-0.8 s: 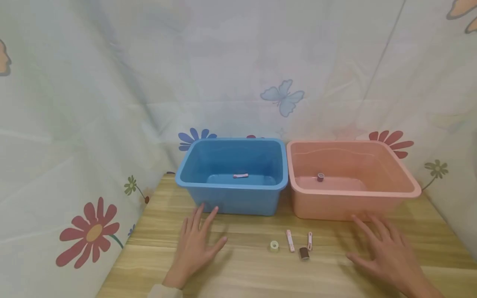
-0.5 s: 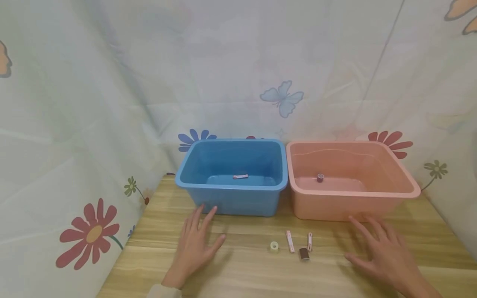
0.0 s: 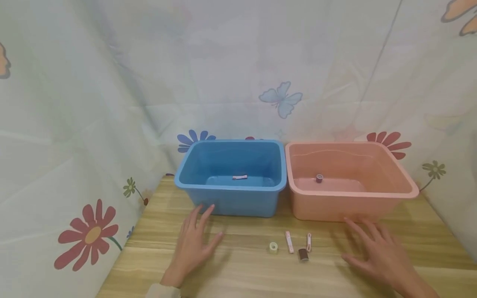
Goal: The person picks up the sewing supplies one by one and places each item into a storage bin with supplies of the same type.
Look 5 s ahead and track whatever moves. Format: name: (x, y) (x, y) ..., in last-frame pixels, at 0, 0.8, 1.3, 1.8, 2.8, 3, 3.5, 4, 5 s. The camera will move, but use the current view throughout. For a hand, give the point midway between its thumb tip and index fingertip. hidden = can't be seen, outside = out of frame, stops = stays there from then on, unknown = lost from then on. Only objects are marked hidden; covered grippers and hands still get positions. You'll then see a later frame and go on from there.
left hand: (213, 217) (205, 208) (197, 199) (189, 191) (178, 173) (178, 172) (180, 172) (183, 173) (184, 174)
right hand: (335, 234) (327, 235) (322, 233) (319, 231) (310, 231) (308, 231) (305, 232) (303, 237) (301, 239)

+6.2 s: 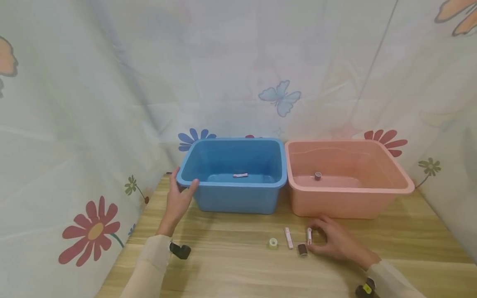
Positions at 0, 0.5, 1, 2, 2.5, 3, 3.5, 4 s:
small pink and white sewing clip: (309, 236) (310, 234) (310, 233) (312, 228) (311, 228) (309, 224) (307, 215) (305, 206)
right hand: (301, 235) (302, 232) (303, 230) (304, 227) (303, 226) (301, 222) (299, 214) (297, 205)

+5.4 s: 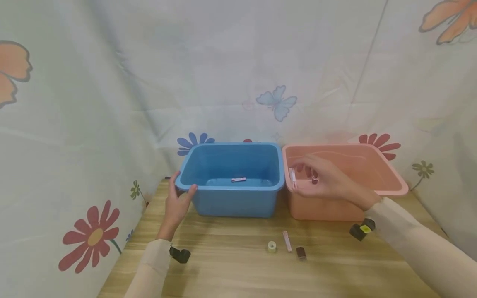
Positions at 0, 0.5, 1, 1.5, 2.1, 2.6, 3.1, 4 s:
small pink and white sewing clip: (293, 178) (288, 170) (285, 165) (282, 158) (275, 150) (265, 147) (261, 142) (251, 140)
right hand: (285, 177) (281, 169) (277, 165) (274, 159) (268, 151) (258, 149) (255, 143) (245, 141)

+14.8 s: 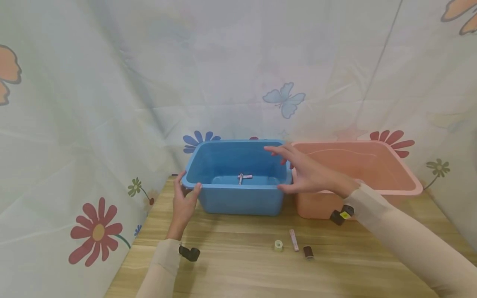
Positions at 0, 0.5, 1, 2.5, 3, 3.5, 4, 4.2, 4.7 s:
right hand: (265, 168) (272, 175) (277, 187) (288, 215) (288, 220) (289, 224) (288, 228) (288, 228) (286, 232)

